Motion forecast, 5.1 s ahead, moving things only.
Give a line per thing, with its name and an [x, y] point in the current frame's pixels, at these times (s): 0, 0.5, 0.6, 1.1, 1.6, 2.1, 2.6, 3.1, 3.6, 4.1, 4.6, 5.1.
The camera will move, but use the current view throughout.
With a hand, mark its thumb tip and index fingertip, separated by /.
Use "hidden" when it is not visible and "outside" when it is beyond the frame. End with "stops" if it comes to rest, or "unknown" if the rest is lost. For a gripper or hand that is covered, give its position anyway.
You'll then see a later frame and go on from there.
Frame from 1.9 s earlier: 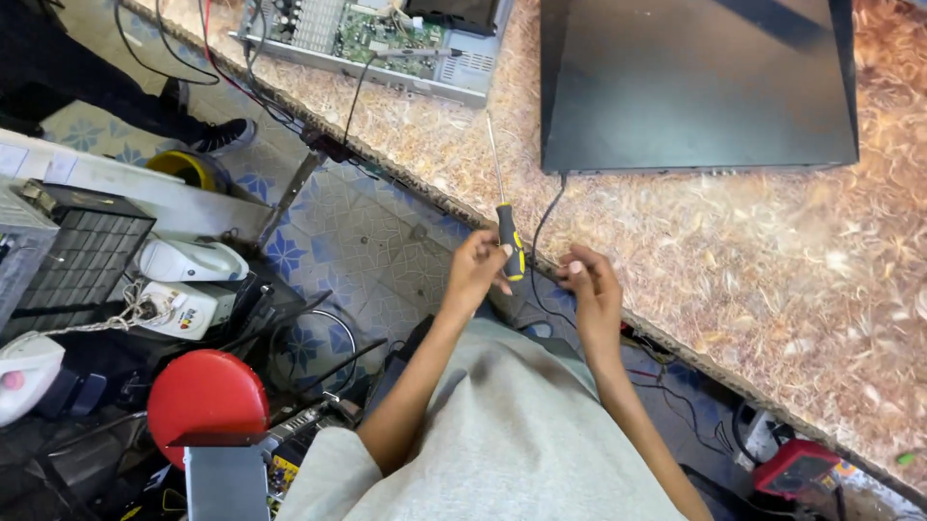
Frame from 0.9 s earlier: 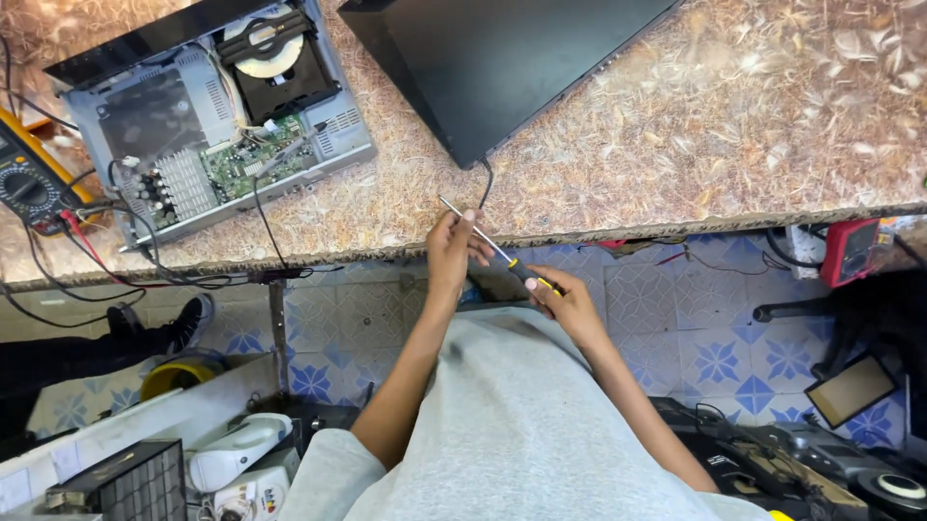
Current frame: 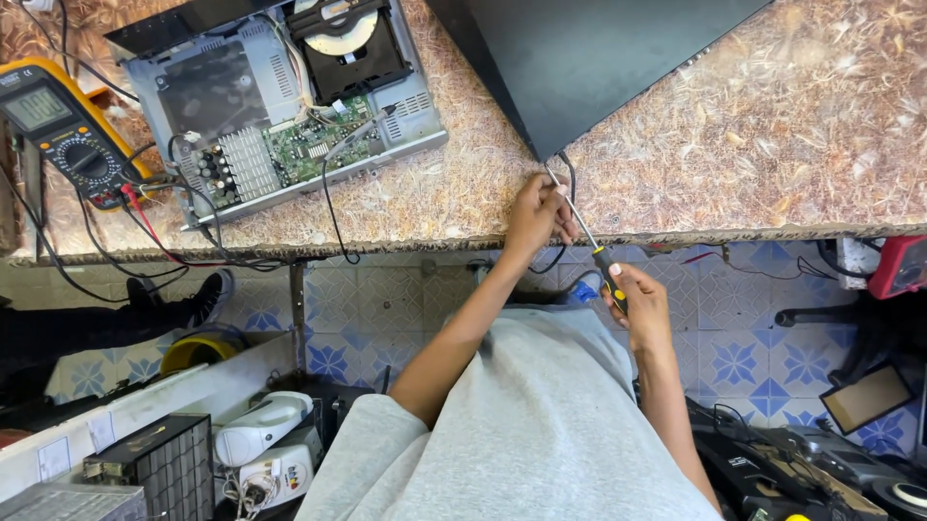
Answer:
black and yellow screwdriver: [598, 250] [595, 252] [595, 252] [595, 252] [596, 250] [596, 245] [599, 237] [592, 240] [591, 234] [584, 241] stops
left hand: [559, 190]/[565, 183] [560, 190]/[562, 180] [561, 189]/[562, 180] [561, 188]/[564, 182] [562, 188]/[563, 181] [556, 185]/[565, 185] [551, 177]/[560, 171] [546, 177]/[556, 171] [544, 176]/[555, 171] [542, 179]/[552, 171] [542, 182]/[549, 171] [534, 177]/[544, 164]
right hand: [616, 268]/[603, 266] [613, 269]/[599, 268] [612, 268]/[599, 266] [612, 271]/[601, 264] [613, 270]/[604, 264] [599, 272]/[617, 247] [618, 281]/[637, 259] [648, 272]/[620, 272] [629, 278]/[628, 260] [615, 284]/[609, 270] [639, 273]/[600, 273] [622, 275]/[614, 264]

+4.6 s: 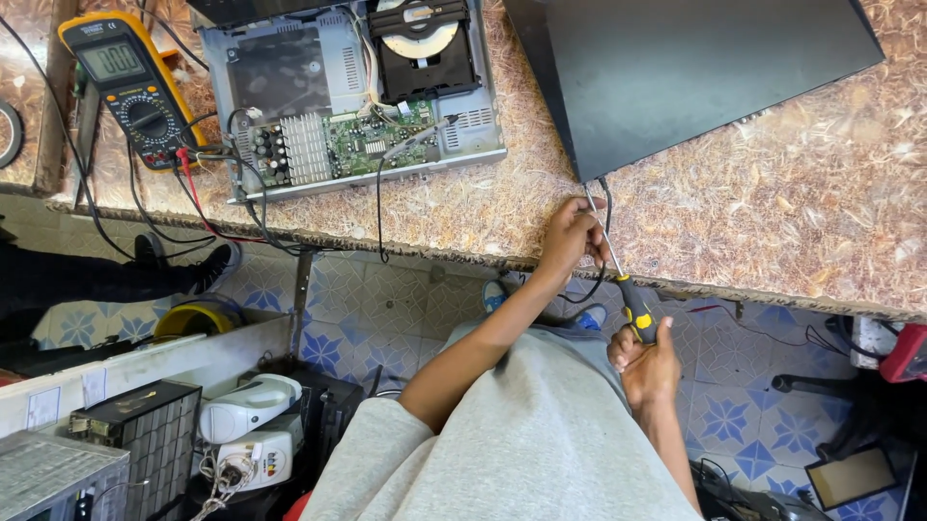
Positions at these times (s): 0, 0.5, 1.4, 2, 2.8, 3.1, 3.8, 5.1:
black and yellow screwdriver: [623, 279] [623, 279] [618, 280] [595, 266] [605, 285] stops
left hand: [593, 216]/[600, 207] [586, 210]/[598, 199] [579, 203]/[589, 194] [568, 195]/[579, 190] [583, 209]/[590, 205] [582, 204]/[589, 202] [577, 196]/[578, 188] [577, 191]/[582, 188]
right hand: [672, 321]/[632, 314] [656, 320]/[649, 308] [653, 323]/[632, 311] [631, 314]/[607, 324] [631, 331]/[620, 335] [633, 327]/[622, 333] [612, 322]/[597, 322] [593, 315]/[618, 305]

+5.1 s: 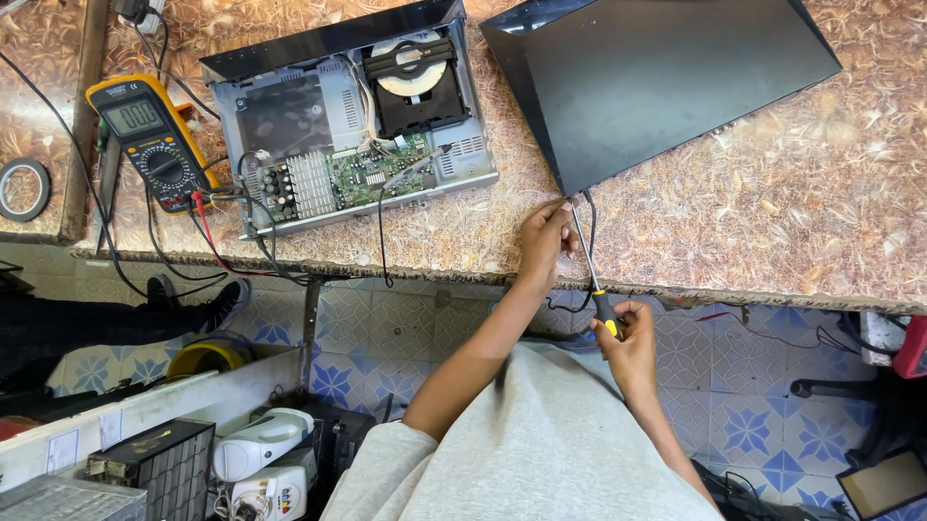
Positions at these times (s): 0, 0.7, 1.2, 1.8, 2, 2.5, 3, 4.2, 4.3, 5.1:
black and yellow screwdriver: [598, 292] [604, 291] [603, 295] [603, 293] [600, 293] [598, 293] [599, 294] [598, 295] [597, 294] [660, 292]
right hand: [595, 325]/[618, 314] [615, 300]/[610, 303] [600, 315]/[616, 311] [616, 305]/[598, 309] [597, 312]/[606, 305] [594, 303]/[604, 303] [594, 305]/[602, 306] [594, 299]/[600, 304] [607, 292]/[596, 307] [653, 323]/[667, 305]

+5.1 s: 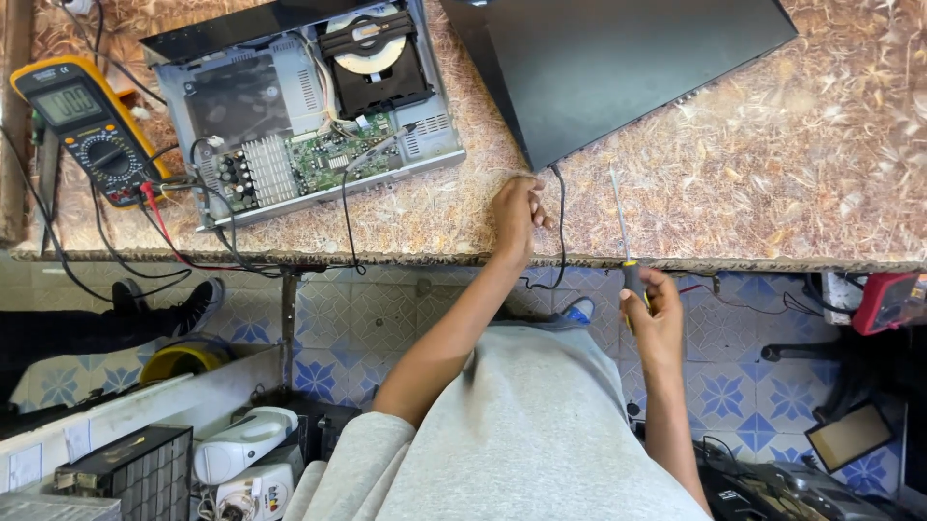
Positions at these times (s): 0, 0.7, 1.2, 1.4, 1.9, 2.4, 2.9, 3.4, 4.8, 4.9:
black and yellow screwdriver: [630, 262] [737, 212] [739, 181] [737, 179] stops
left hand: [538, 182]/[542, 187] [645, 163]/[662, 159] [687, 107]/[697, 103] [685, 107]/[695, 102] [678, 105]/[690, 101] [670, 107]/[683, 103] [668, 112]/[679, 107] stops
right hand: [625, 293]/[638, 274] [785, 245]/[770, 250] [779, 209]/[765, 223] [777, 207]/[765, 218] [770, 210]/[747, 211] [768, 224]/[781, 205] [781, 221]/[759, 207] [774, 220]/[778, 210] [772, 222]/[795, 202] [791, 217]/[784, 201]

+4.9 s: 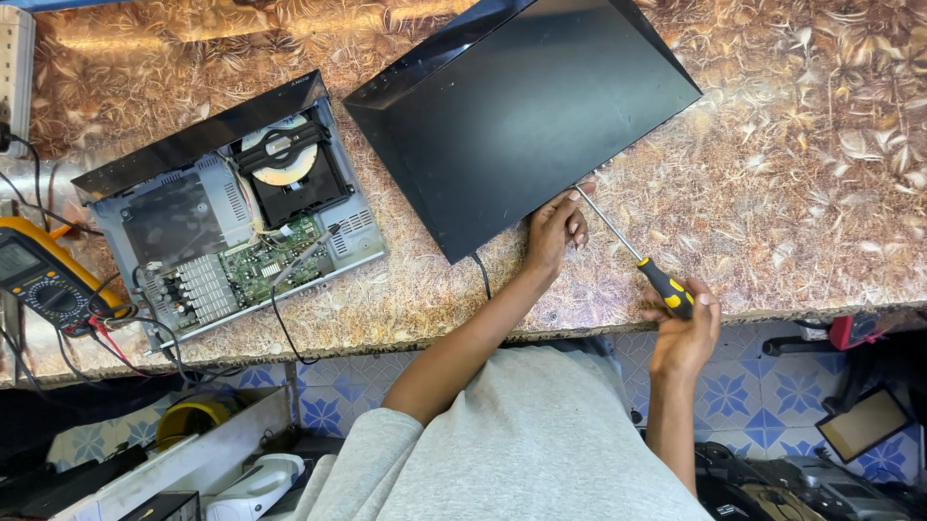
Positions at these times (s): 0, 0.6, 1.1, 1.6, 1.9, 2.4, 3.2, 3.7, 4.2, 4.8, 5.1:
black and yellow screwdriver: [643, 262] [641, 266] [637, 272] [639, 269] [640, 271] [644, 267] [643, 268] [647, 266] [642, 268] [645, 263] [711, 254]
left hand: [574, 199]/[587, 189] [573, 192]/[570, 203] [573, 193]/[574, 199] [573, 193]/[577, 196] [572, 192]/[577, 194] [574, 193]/[576, 198] [574, 195]/[578, 195] [578, 198]/[583, 191] [578, 201]/[582, 189] [577, 187]/[569, 207] [583, 193]/[585, 189]
right hand: [700, 301]/[694, 283] [680, 307]/[691, 296] [684, 319]/[678, 298] [674, 322]/[684, 293] [689, 315]/[677, 294] [679, 309]/[697, 289] [710, 313]/[680, 295] [710, 310]/[692, 288] [699, 310]/[696, 293] [695, 305]/[695, 290] [754, 302]/[756, 292]

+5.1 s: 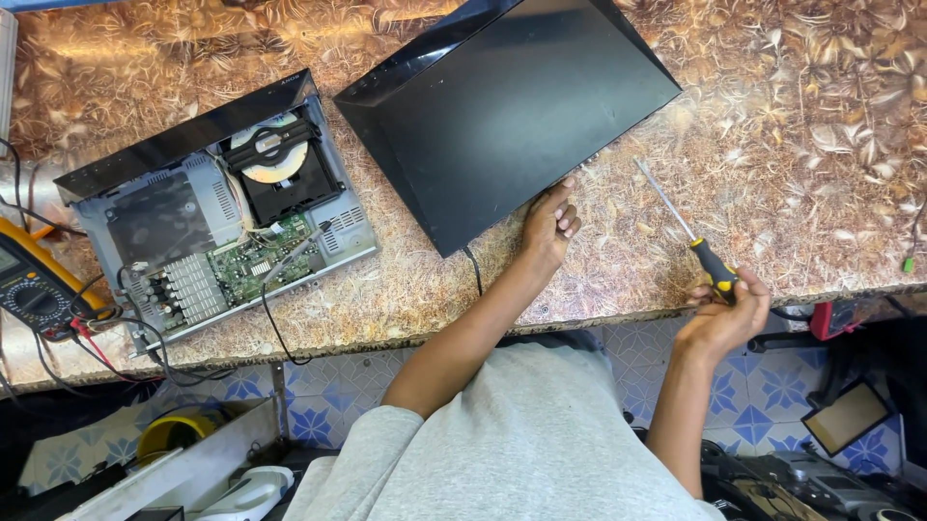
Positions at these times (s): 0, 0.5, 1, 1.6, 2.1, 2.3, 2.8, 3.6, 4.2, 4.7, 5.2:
black and yellow screwdriver: [697, 242] [708, 199] [712, 198] [728, 190] [720, 192] stops
left hand: [572, 184]/[574, 181] [569, 212]/[570, 206] [559, 187]/[583, 199] stops
right hand: [739, 287]/[741, 277] [754, 237]/[752, 228] [759, 239]/[753, 229] [791, 225]/[784, 220] [745, 229]/[768, 219] [790, 226]/[752, 212] [782, 215]/[773, 201] [777, 218]/[778, 205] [776, 220]/[765, 211] [767, 217]/[768, 206] [776, 226]/[778, 207]

